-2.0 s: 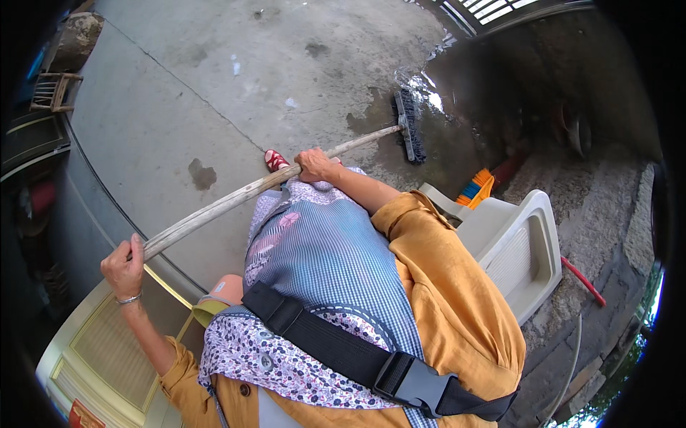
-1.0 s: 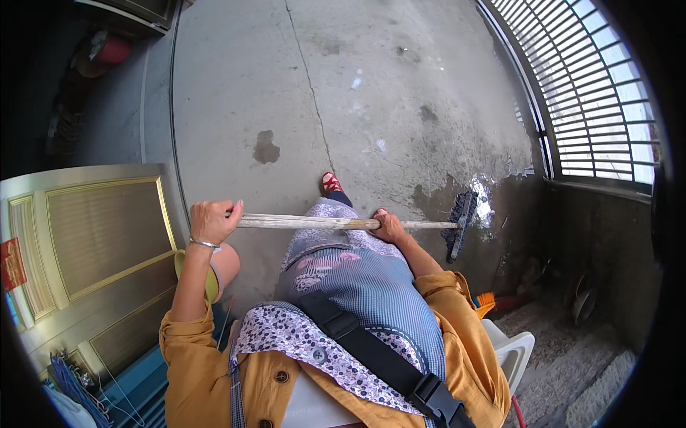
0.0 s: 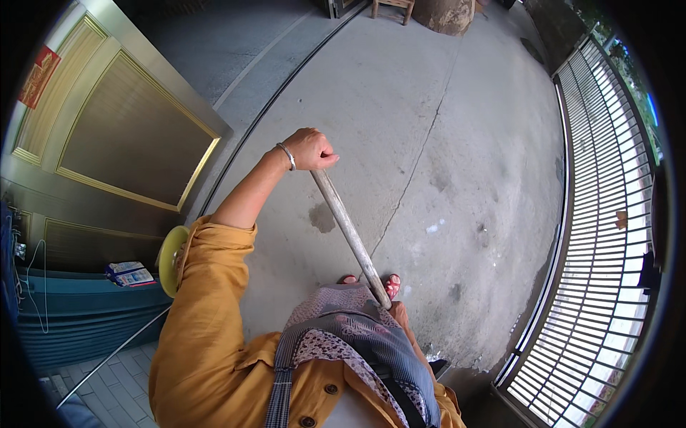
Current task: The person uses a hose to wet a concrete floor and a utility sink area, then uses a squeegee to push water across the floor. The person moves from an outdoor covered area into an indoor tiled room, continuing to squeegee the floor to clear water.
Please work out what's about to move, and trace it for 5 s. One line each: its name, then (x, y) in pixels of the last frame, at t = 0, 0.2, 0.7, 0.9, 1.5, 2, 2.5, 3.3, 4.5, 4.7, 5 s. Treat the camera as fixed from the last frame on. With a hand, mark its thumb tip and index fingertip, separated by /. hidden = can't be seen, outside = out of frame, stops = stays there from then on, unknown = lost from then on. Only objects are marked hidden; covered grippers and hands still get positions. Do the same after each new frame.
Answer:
wooden-handled mop with dark head: (362, 257) (383, 221) (391, 157) (376, 136) (330, 98) (320, 54) (292, 68) (264, 56) (258, 45) stops
left hand: (336, 157)/(317, 155) (354, 118)/(334, 117) (335, 74)/(319, 77) (306, 68)/(292, 71) (216, 89)/(209, 97) (332, 100)/(326, 109) (378, 97)/(379, 105) (307, 57)/(308, 66) (297, 26)/(300, 31) (296, 30)/(298, 38) (292, 25)/(293, 33)
right hand: (381, 306)/(386, 306) (397, 276)/(402, 277) (412, 202)/(418, 205) (402, 174)/(407, 177) (346, 120)/(347, 121) (327, 73)/(321, 73) (305, 82)/(304, 82) (273, 73)/(277, 73) (274, 58)/(274, 58) (270, 60)/(270, 60) (272, 62)/(270, 63)

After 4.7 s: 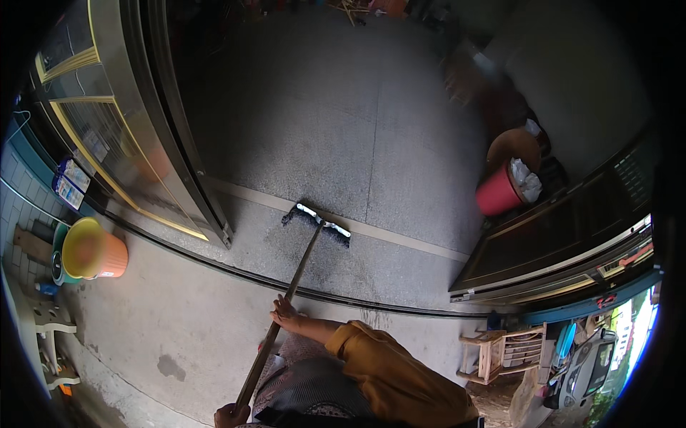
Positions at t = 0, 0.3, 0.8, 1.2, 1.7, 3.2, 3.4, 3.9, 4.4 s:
wooden-handled mop with dark head: (292, 291) (290, 296) (290, 298) (281, 304) (237, 364) (224, 334) (263, 317) (376, 297) (345, 292)
left hand: (247, 408)/(239, 407) (248, 408)/(242, 404) (249, 412)/(242, 403) (228, 424)/(223, 418) outside outside (129, 388)/(128, 399) (332, 320)/(321, 317) (285, 315)/(279, 300)
right hand: (273, 316)/(277, 313) (276, 315)/(279, 309) (280, 316)/(280, 310) (266, 328)/(268, 323) (221, 393)/(224, 392) (209, 362)/(207, 358) (236, 342)/(236, 337) (368, 300)/(370, 298) (339, 296)/(339, 293)

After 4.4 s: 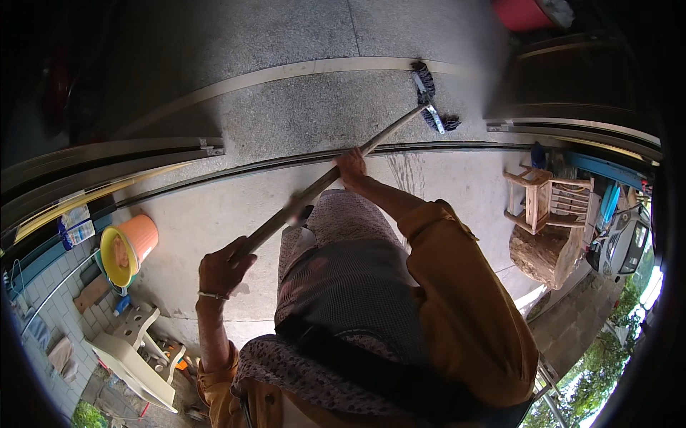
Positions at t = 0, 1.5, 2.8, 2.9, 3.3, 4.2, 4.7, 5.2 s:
wooden-handled mop with dark head: (333, 174) (380, 140) (423, 125) (442, 110) (432, 112) (522, 59) (518, 65) (457, 129)
left hand: (253, 258)/(243, 240) (242, 218)/(229, 225) (336, 213)/(320, 215) (363, 184)/(348, 188) (353, 178)/(336, 177) (520, 89)/(514, 95) (517, 102)/(510, 108) (437, 241)/(429, 252)
right hand: (338, 168)/(337, 165) (341, 159)/(339, 154) (386, 148)/(387, 141) (404, 127)/(407, 122) (393, 128)/(397, 125) (499, 64)/(500, 59) (497, 75)/(498, 73) (423, 173)/(425, 172)

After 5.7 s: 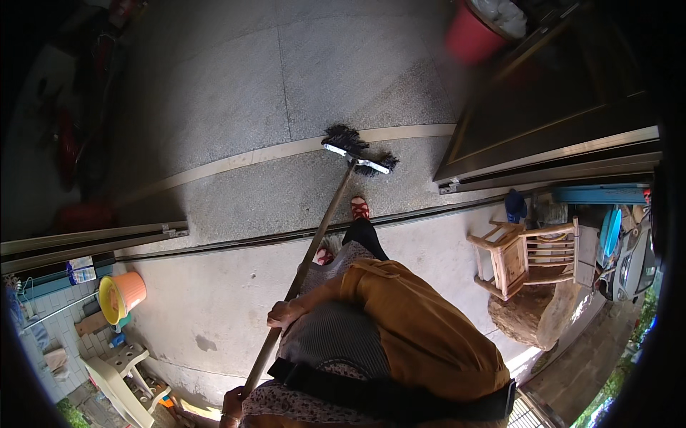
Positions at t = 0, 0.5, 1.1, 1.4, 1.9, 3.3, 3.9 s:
wooden-handled mop with dark head: (308, 260) (352, 135) (385, 62) (357, 98) (318, 238) (306, 78) (304, 211)
left hand: (256, 394)/(251, 395) (315, 214)/(310, 229) (362, 109)/(357, 123) (312, 186)/(310, 199) (284, 395)/(282, 399) (298, 142)/(300, 156) (316, 369)/(310, 365)
right hand: (277, 329)/(276, 323) (343, 193)/(339, 162) (380, 145)/(386, 119) (354, 146)/(348, 120) (310, 274)/(310, 271) (356, 169)/(350, 152) (316, 243)/(309, 241)

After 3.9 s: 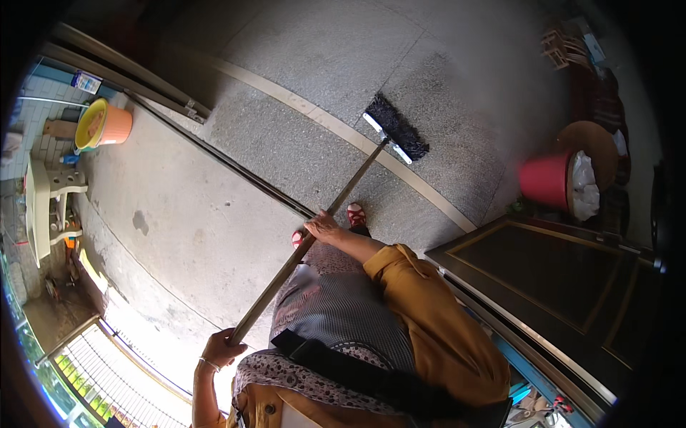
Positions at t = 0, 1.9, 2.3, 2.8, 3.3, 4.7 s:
wooden-handled mop with dark head: (332, 210) (287, 219) (298, 197) (272, 258) (272, 241) (248, 176)
left hand: (246, 346)/(241, 338) (244, 338)/(238, 339) (247, 332)/(243, 330) (237, 385)/(234, 386) (255, 370)/(250, 373) (269, 312)/(269, 320)
right hand: (315, 236)/(310, 230) (269, 258)/(272, 255) (280, 240)/(281, 235) (263, 304)/(256, 296) (266, 279)/(271, 276) (251, 219)/(254, 214)

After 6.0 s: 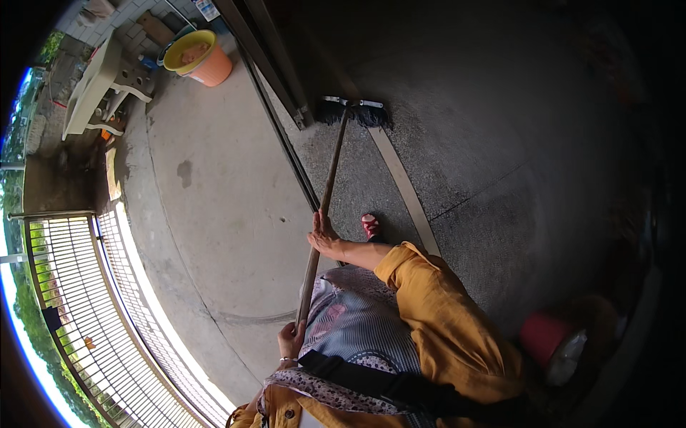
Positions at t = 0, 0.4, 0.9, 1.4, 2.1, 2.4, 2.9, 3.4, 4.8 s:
wooden-handled mop with dark head: (326, 203) (334, 117) (337, 51) (339, 110) (324, 250) (332, 241) (385, 96) (397, 95) (425, 134)
left hand: (303, 323)/(299, 328) (335, 186)/(333, 195) (341, 74)/(326, 72) (338, 184)/(325, 173) (283, 393)/(273, 371) (292, 373)/(282, 350) (360, 165)/(354, 150) (376, 166)/(367, 147) (362, 215)/(361, 188)
right hand: (317, 238)/(319, 230) (336, 147)/(331, 130) (437, 247)/(436, 243) (394, 197)/(393, 189) (306, 302)/(299, 300) (318, 278)/(313, 277) (382, 160)/(377, 140) (390, 189)/(392, 164) (403, 184)/(404, 169)

